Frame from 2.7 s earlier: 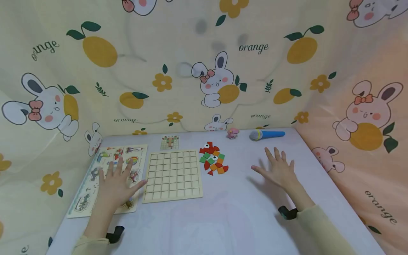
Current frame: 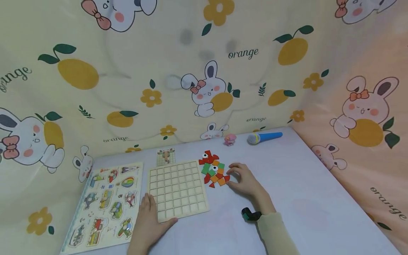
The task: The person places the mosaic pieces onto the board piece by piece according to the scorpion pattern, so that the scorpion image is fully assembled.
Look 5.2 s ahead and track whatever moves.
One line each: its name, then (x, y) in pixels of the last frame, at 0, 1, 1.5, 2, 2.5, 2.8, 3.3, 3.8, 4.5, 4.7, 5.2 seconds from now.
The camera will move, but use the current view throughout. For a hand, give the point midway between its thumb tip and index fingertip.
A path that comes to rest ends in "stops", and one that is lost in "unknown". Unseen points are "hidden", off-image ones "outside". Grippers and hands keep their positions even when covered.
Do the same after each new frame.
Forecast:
red quarter-circle mosaic piece: (227, 178) (227, 175) (202, 167) (193, 169) stops
right hand: (230, 179) (228, 176) (205, 168) (196, 169) (194, 171) (194, 171) (196, 169) (196, 167) (221, 155) stops

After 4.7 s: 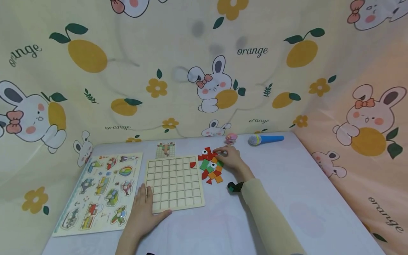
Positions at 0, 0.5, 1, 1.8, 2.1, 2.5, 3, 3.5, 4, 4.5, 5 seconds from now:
red quarter-circle mosaic piece: (215, 154) (215, 153) (216, 151) (213, 151) (204, 152) (197, 153) (189, 156) (187, 157) stops
right hand: (219, 153) (219, 153) (222, 152) (218, 151) (209, 152) (202, 153) (194, 156) (192, 157) (191, 159) (193, 156) (222, 151)

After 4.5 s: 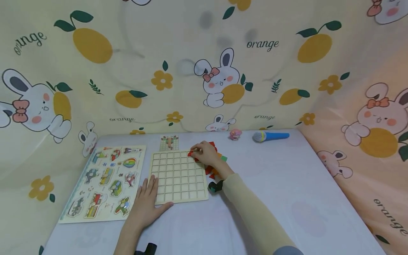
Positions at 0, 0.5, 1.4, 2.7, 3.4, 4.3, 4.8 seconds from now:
green square mosaic piece: (224, 159) (224, 159) (223, 159) (205, 152) (191, 158) stops
right hand: (196, 151) (226, 146) (227, 159) (210, 153) (195, 158) (195, 159) (205, 147)

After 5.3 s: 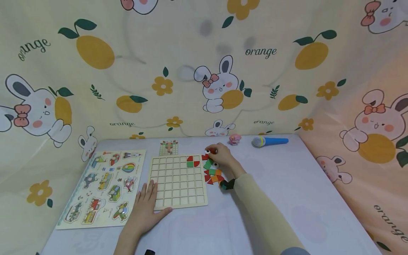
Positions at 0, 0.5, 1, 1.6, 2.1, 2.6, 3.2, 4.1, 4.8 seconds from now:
white mosaic piece with black eye dot: (208, 152) (207, 151) (205, 151) (200, 150) (199, 150) (199, 148) (193, 147) (183, 158) (182, 159)
right hand: (210, 152) (211, 150) (210, 148) (208, 148) (203, 150) (203, 148) (197, 148) (186, 158) (204, 151)

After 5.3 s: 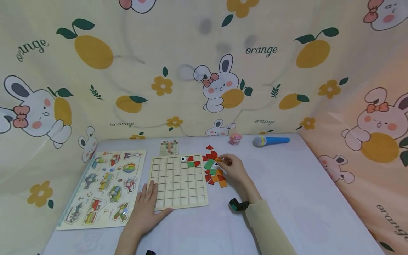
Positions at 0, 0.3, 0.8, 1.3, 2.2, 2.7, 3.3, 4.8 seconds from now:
red quarter-circle mosaic piece: (210, 147) (210, 147) (210, 147) (209, 147) (207, 147) (209, 145) (211, 144) (185, 165)
right hand: (222, 160) (222, 162) (223, 157) (214, 147) (211, 146) (214, 144) (213, 144) (188, 165)

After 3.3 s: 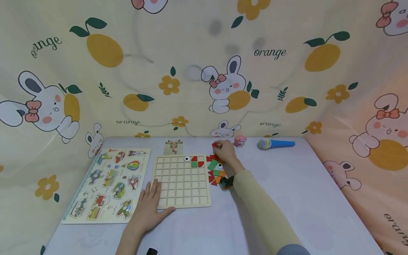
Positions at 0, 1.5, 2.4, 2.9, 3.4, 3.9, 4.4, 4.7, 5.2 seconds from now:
red quarter-circle mosaic piece: (215, 145) (189, 165) stops
right hand: (218, 145) (191, 165) (191, 163) (191, 164) (191, 165) (204, 156) (224, 161) (224, 166) (222, 167)

